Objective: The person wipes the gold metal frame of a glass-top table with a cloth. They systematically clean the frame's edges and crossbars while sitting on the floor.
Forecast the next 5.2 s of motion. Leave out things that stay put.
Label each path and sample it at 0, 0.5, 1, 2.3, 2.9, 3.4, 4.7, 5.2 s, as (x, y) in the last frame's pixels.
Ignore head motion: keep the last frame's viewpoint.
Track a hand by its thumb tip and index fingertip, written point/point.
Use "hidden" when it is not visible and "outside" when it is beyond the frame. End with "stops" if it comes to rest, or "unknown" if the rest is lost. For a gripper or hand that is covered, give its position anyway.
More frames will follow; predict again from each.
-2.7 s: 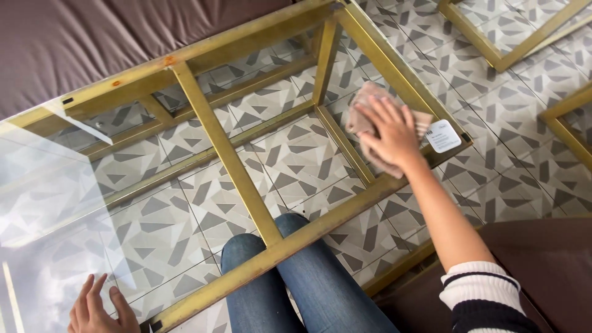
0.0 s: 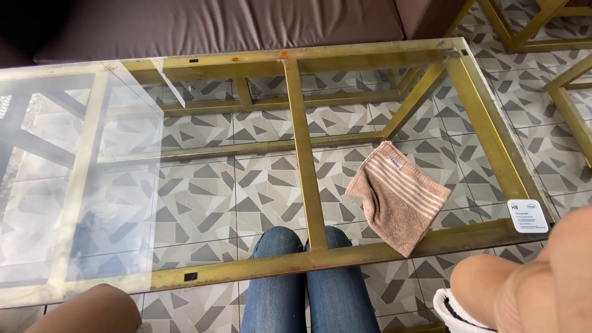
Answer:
pinkish-brown striped cloth: (398, 196) (398, 196) (398, 196) (500, 164) (388, 223) (352, 139) (328, 182) (321, 197)

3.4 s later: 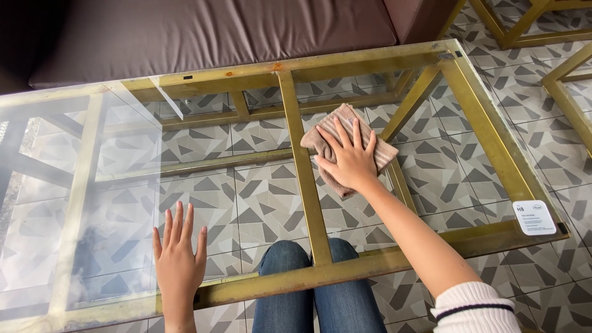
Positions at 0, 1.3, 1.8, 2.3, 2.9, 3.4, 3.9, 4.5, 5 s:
pinkish-brown striped cloth: (348, 149) (325, 194) (319, 209) (295, 106) (291, 79) (314, 170) (331, 254) (449, 232) (482, 207)
right hand: (316, 157)/(320, 129) (294, 210)/(289, 176) (289, 222)/(280, 195) (271, 110)/(268, 94) (268, 76)/(271, 63) (287, 180)/(281, 153) (298, 269)/(293, 237) (420, 232)/(421, 203) (448, 196)/(460, 174)

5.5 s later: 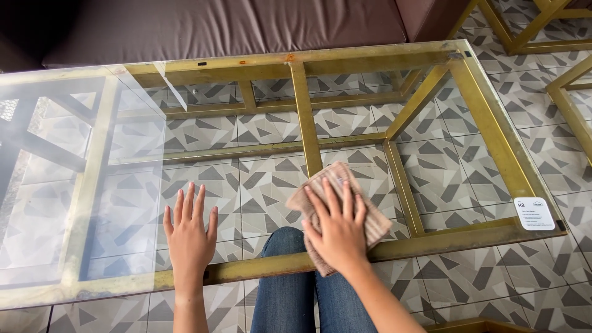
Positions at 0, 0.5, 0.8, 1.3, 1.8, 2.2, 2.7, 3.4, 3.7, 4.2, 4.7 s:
pinkish-brown striped cloth: (338, 216) (326, 225) (442, 205) (520, 200) (389, 192) (283, 223) (413, 188) (492, 146) (471, 100) (462, 60) (423, 126)
right hand: (304, 220)/(312, 189) (299, 234)/(295, 202) (412, 202)/(415, 176) (491, 183)/(510, 169) (356, 191)/(365, 164) (257, 235)/(250, 204) (383, 186)/(386, 158) (462, 137)/(472, 118) (445, 94)/(454, 80) (440, 54)/(450, 41) (396, 128)/(398, 103)

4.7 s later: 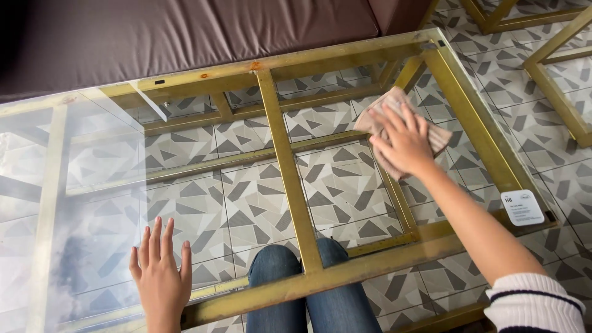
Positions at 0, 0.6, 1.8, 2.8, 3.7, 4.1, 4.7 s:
pinkish-brown striped cloth: (401, 132) (376, 137) (350, 113) (305, 119) (297, 80) (322, 202) (337, 190)
right hand: (373, 137)/(372, 110) (348, 143)/(345, 116) (321, 117)/(323, 93) (278, 125)/(278, 102) (269, 85)/(274, 63) (289, 214)/(287, 179) (304, 199)/(303, 166)

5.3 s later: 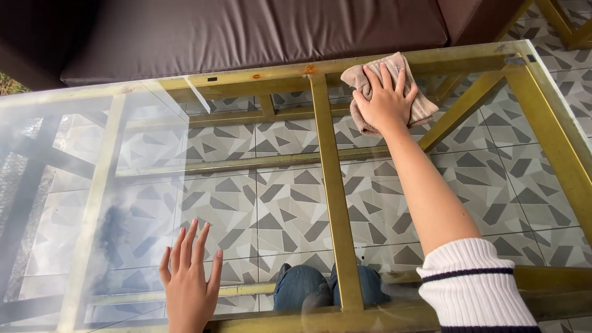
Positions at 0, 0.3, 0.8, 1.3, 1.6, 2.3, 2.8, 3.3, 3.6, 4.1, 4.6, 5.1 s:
pinkish-brown striped cloth: (388, 93) (387, 83) (395, 160) (431, 285) (427, 212) (412, 84) (415, 97) (436, 251) (444, 272) (431, 154) (430, 90) (430, 104)
left hand: (219, 254)/(209, 225) (219, 254)/(209, 226) (216, 262)/(205, 235) (215, 266)/(203, 237) (218, 260)/(207, 232) (219, 251)/(208, 224) (218, 255)/(208, 226) (215, 262)/(205, 233) (214, 260)/(204, 232) (216, 253)/(206, 226) (216, 247)/(205, 225) (216, 253)/(206, 226)
right hand: (357, 90)/(366, 68) (355, 80)/(367, 60) (359, 160)/(366, 131) (385, 282)/(388, 241) (387, 212)/(392, 177) (383, 78)/(393, 58) (385, 93)/(395, 72) (394, 248)/(402, 208) (399, 267)/(404, 227) (395, 151)/(405, 123) (400, 84)/(410, 64) (398, 100)/(409, 78)

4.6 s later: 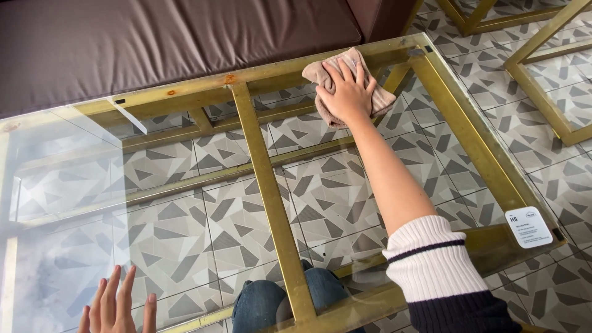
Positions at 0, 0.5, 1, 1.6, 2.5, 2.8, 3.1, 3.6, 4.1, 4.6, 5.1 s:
pinkish-brown striped cloth: (347, 87) (349, 101) (377, 258) (522, 233) (478, 269) (523, 255) (539, 241) (505, 265) (531, 237) (389, 299) (323, 324)
left hand: (150, 293)/(131, 270) (147, 301)/(130, 273) (146, 309)/(126, 278) (146, 297)/(128, 272) (145, 284)/(127, 264) stops
right hand: (318, 85)/(325, 64) (318, 101)/(325, 78) (340, 264)/(339, 223) (483, 215)/(494, 188) (447, 256)/(481, 230) (500, 233)/(538, 218) (524, 217)/(554, 203) (489, 255)/(511, 236) (512, 218)/(525, 208) (365, 288)/(369, 269) outside/(292, 304)

